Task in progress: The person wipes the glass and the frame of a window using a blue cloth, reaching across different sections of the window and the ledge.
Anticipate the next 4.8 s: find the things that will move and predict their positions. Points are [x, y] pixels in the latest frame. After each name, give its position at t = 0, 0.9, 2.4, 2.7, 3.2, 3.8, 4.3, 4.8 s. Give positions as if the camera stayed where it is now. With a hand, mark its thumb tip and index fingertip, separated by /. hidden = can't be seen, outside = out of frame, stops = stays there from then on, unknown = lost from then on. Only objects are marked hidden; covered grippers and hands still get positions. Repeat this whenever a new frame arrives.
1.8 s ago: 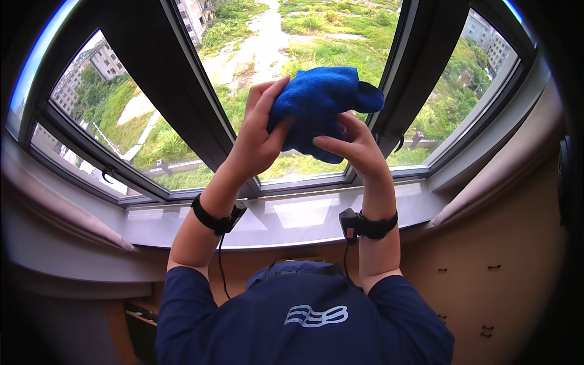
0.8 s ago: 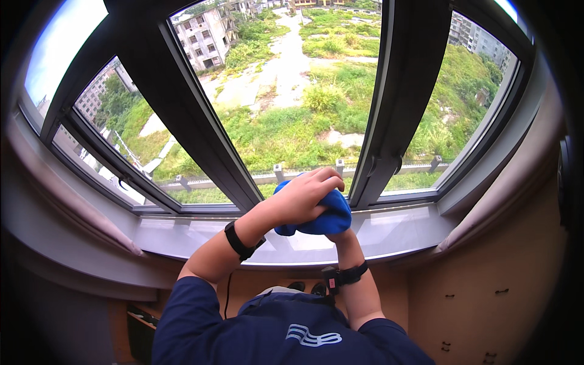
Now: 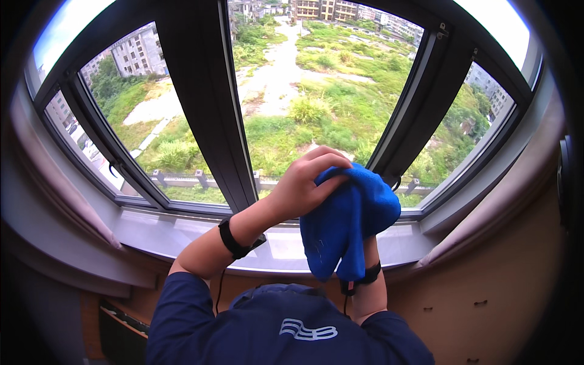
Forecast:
blue cloth: [349, 217] [384, 185] [261, 51] [329, 44] [352, 40] [355, 56] [266, 42] [388, 72]
left hand: [341, 178]/[348, 169] [271, 135]/[274, 115] [231, 92]/[220, 73] [229, 93]/[218, 72] [231, 95]/[220, 73] [227, 92]/[216, 70] [233, 97]/[219, 76] [229, 92]/[219, 71]
right hand: [350, 188]/[343, 173] [380, 177]/[386, 169] [251, 54]/[251, 33] [350, 54]/[355, 31] [320, 33]/[332, 22] [341, 59]/[351, 41] [242, 50]/[246, 35] [386, 50]/[388, 42]

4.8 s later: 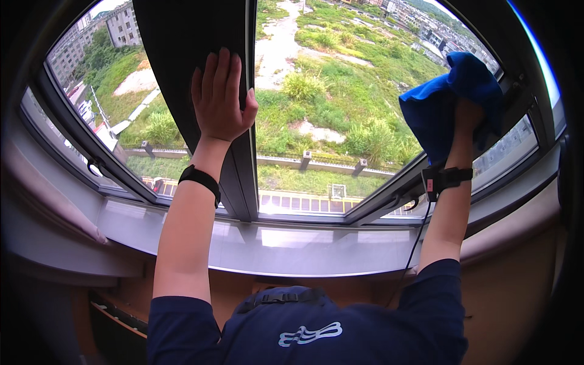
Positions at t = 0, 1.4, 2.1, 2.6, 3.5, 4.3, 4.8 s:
blue cloth: [452, 100] [267, 57] [451, 80] [433, 74] [429, 53] [300, 28] [487, 83]
left hand: [248, 89]/[238, 57] [252, 93]/[241, 61] [246, 91]/[233, 59] [251, 90]/[238, 57] [259, 95]/[268, 66] [261, 103]/[246, 67] [260, 104]/[255, 67]
right hand: [456, 74]/[459, 65] [235, 33]/outside [364, 19]/[384, 3] [418, 46]/[426, 30] [421, 37]/[425, 22] [259, 27]/outside [463, 52]/[468, 53]

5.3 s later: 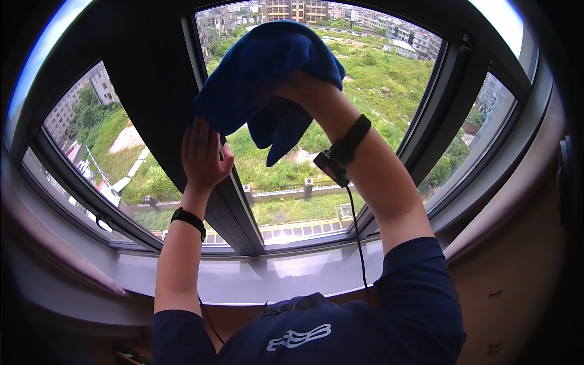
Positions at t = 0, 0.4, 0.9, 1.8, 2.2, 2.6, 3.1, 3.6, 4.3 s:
blue cloth: [269, 78] [425, 74] [259, 86] [226, 87] [409, 102] [246, 92] [411, 108] [219, 104] [387, 97]
left hand: [220, 146]/[211, 118] [222, 140]/[218, 111] [219, 139]/[211, 112] [219, 139]/[219, 113] [220, 139]/[225, 114] [220, 146]/[222, 121] [222, 141]/[217, 116] [218, 144]/[208, 117] [218, 146]/[217, 117]
right hand: [256, 73]/[255, 50] [421, 42]/[426, 42] [249, 56]/[257, 52] [214, 89]/[217, 72] [417, 70]/[418, 69] [228, 88]/[227, 76] [411, 79]/[415, 71] [206, 104]/[203, 94] [382, 66]/[382, 75]

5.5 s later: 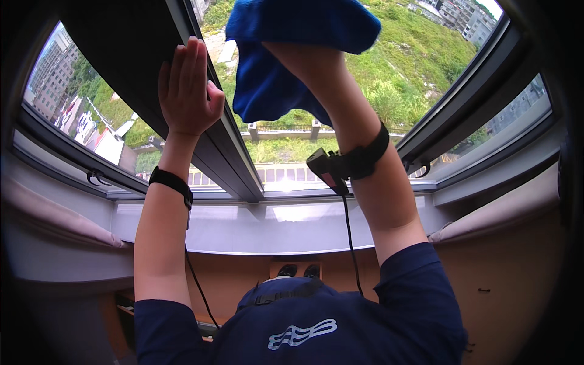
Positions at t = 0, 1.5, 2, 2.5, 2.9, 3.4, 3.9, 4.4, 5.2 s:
blue cloth: [292, 41] [449, 85] [251, 37] [449, 85] [269, 26] [454, 88] [292, 35] [467, 78] [419, 56]
left hand: [208, 84]/[204, 43] [217, 78]/[202, 42] [230, 92]/[201, 55] [230, 85]/[210, 43] [245, 108]/[203, 48] [243, 93]/[207, 45] [251, 103]/[212, 47] [246, 104]/[205, 53] [223, 85]/[193, 50]
right hand: [260, 15]/outside [471, 60]/[467, 58] [197, 40]/[191, 28] [455, 45]/[456, 47] [211, 38]/[212, 22] [469, 51]/[466, 49] [237, 43]/[238, 7] [465, 41]/[468, 37] [420, 27]/[430, 14]

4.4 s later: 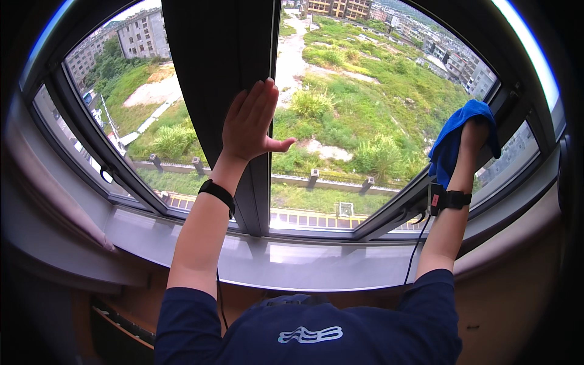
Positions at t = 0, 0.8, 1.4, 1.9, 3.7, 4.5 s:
blue cloth: [464, 132] [429, 117] [319, 98] [444, 149] [423, 162] [340, 146]
left hand: [296, 139]/[275, 86] [281, 118]/[268, 80] [291, 132]/[273, 84] [294, 131]/[277, 83] [265, 116]/[277, 86] [286, 122]/[278, 87]
right hand: [465, 102]/[467, 98] [432, 93]/[441, 82] [291, 89]/[295, 72] [455, 114]/[456, 116] [431, 146]/[433, 143] [347, 143]/[350, 135]

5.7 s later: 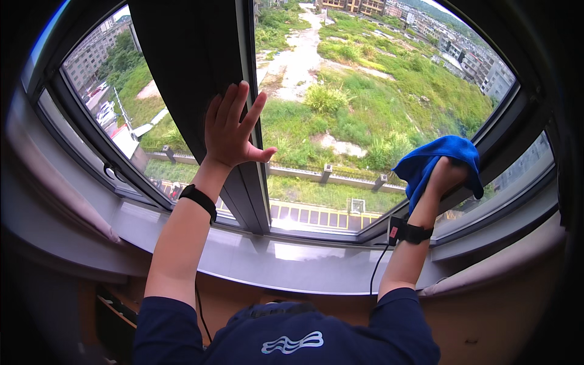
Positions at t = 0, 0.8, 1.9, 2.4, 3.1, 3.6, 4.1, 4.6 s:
blue cloth: [438, 162] [335, 135] [370, 146] [372, 134] [442, 173] [303, 187] [421, 194] [289, 181]
left hand: [278, 150]/[264, 94] [281, 147]/[267, 91] [260, 127]/[255, 90] [262, 131]/[252, 90] [263, 117]/[263, 86] [264, 120]/[268, 92] [258, 116]/[266, 93] [256, 116]/[266, 91]
right hand: [447, 146]/[449, 143] [316, 130]/[323, 109] [381, 129]/[384, 126] [340, 120]/[345, 121] [458, 146]/[449, 145] [276, 175]/[284, 176] [430, 158]/[424, 168] [277, 175]/[276, 164]

